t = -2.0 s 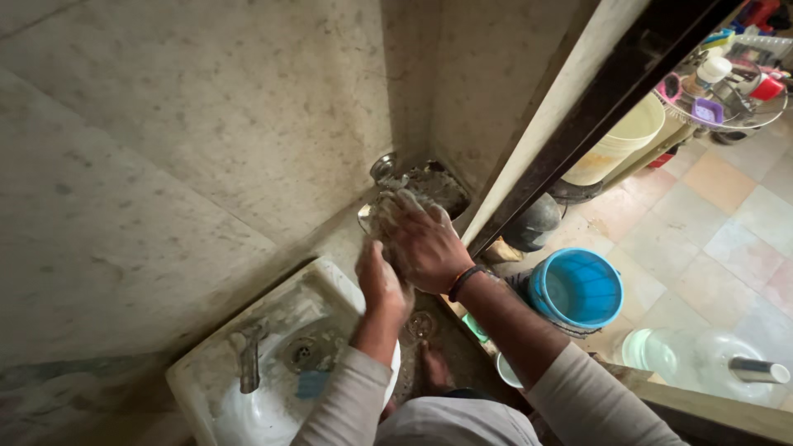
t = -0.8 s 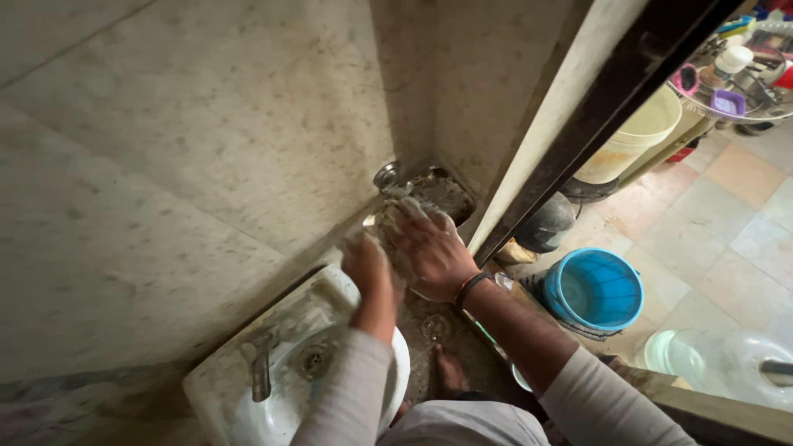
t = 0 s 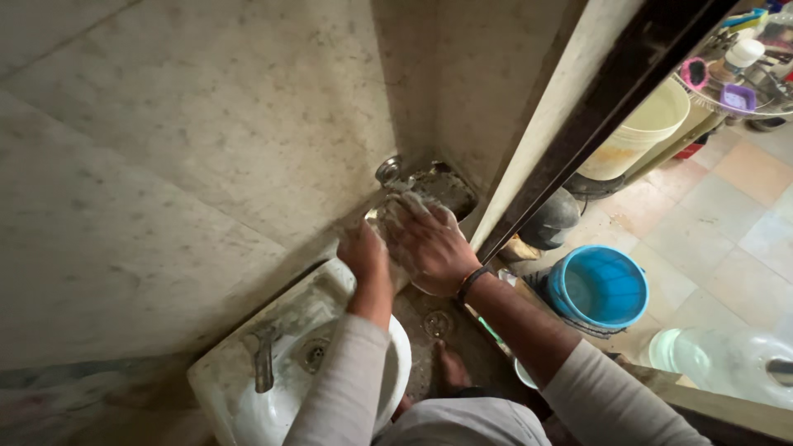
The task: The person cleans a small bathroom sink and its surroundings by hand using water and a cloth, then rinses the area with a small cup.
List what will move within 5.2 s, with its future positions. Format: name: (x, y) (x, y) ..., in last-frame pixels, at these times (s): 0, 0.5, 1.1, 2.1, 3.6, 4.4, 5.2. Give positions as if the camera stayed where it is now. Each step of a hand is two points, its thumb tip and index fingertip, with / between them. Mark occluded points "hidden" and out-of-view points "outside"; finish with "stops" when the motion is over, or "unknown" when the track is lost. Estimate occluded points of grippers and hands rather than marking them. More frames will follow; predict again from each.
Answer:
left hand: (363, 220)/(368, 230) (375, 227)/(377, 238) (378, 251)/(377, 255) (353, 243)/(360, 239) (358, 238)/(358, 238) (351, 224)/(355, 227) (351, 237)/(355, 239)
right hand: (397, 254)/(385, 221) (403, 253)/(388, 218) (401, 248)/(388, 209) (410, 247)/(389, 206) (403, 243)/(385, 207) (407, 248)/(390, 205) (390, 247)/(381, 206)

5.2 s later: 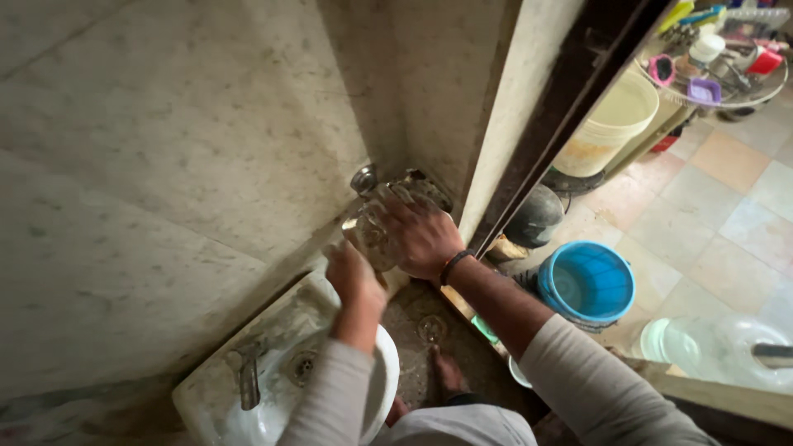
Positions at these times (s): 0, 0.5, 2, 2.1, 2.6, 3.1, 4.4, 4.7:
left hand: (345, 235)/(349, 238) (336, 228)/(341, 231) (341, 229)/(352, 233) (353, 249)/(361, 249) (339, 249)/(355, 243) (332, 238)/(347, 229) (331, 236)/(348, 235) (341, 251)/(360, 241)

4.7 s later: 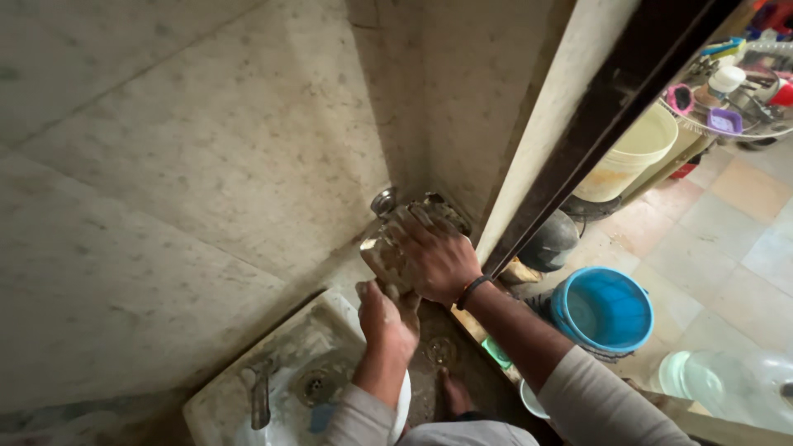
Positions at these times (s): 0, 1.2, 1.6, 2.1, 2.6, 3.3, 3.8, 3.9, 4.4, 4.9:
left hand: (362, 273)/(380, 262) (365, 261)/(368, 262) (354, 253)/(362, 249) (358, 271)/(378, 255) (363, 272)/(382, 256) (360, 287)/(381, 275) (367, 262)/(386, 238) (363, 258)/(378, 242) (354, 247)/(371, 234) (357, 267)/(375, 246)

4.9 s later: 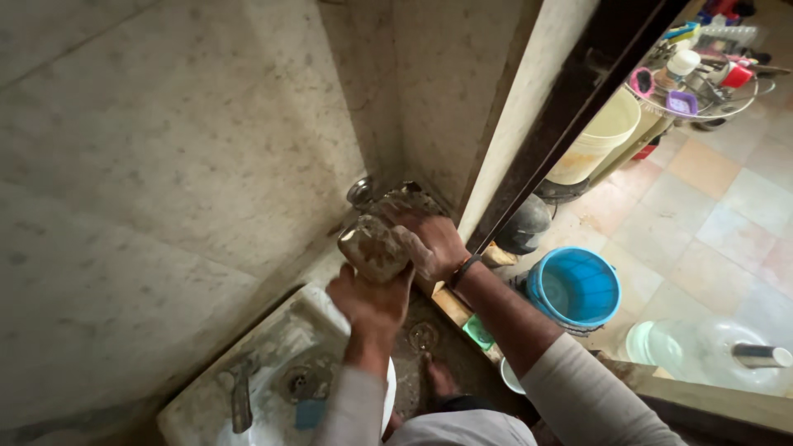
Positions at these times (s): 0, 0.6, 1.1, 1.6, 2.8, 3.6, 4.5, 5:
steel wool scrubber: hidden hidden hidden hidden (353, 298) (345, 346) (300, 368) (317, 347)
left hand: (344, 256)/(362, 233) (343, 252)/(363, 237) (337, 242)/(353, 221) (349, 242)/(368, 225) (334, 284)/(351, 266) (328, 331)/(342, 313) (288, 351)/(306, 336) (304, 321)/(319, 310)
right hand: (398, 233)/(383, 207) (401, 239)/(382, 203) (395, 241)/(383, 207) (399, 239)/(380, 205) (487, 199)/(439, 208) (434, 188)/(416, 180) (479, 311)/(477, 308) (453, 306)/(452, 297)

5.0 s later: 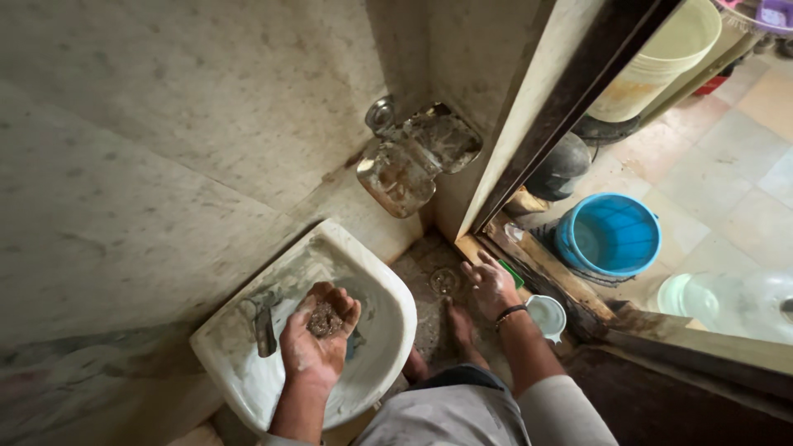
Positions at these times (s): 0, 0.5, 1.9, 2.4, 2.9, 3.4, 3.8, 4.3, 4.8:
steel wool scrubber: (325, 322) (339, 329) (549, 303) (528, 348) (521, 306) (504, 304) (490, 302) (471, 299) (452, 291)
left hand: (311, 296)/(326, 285) (324, 303)/(336, 295) (462, 258)/(493, 260) (491, 309)/(503, 316) (509, 288)/(511, 294) (510, 295)/(511, 297) (504, 293)/(506, 296) (480, 293)/(480, 293) (457, 281)/(457, 286)
right hand: (477, 272)/(477, 263) (507, 264)/(472, 255) (575, 298)/(552, 290) (533, 344)/(529, 345) (515, 311)/(524, 303) (518, 301)/(526, 305) (515, 307)/(516, 311) (501, 304)/(503, 301) (506, 294)/(500, 296)

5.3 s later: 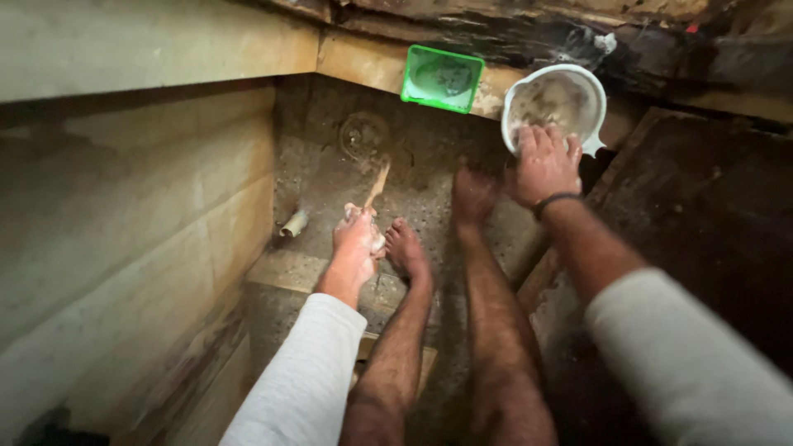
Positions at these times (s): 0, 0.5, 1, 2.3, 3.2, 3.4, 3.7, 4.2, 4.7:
white plastic mug: (554, 111) (473, 210) (434, 319) (435, 368) outside outside outside outside outside
left hand: (366, 208)/(371, 215) (369, 224)/(364, 218) (361, 225)/(364, 235) (358, 244)/(354, 237) (367, 227)/(357, 233) (375, 206)/(350, 200) (375, 144)/(366, 135) outside outside
right hand: (517, 168)/(524, 138) (501, 249)/(506, 255) (465, 338)/(482, 335) (393, 359)/(408, 352) outside outside outside outside outside

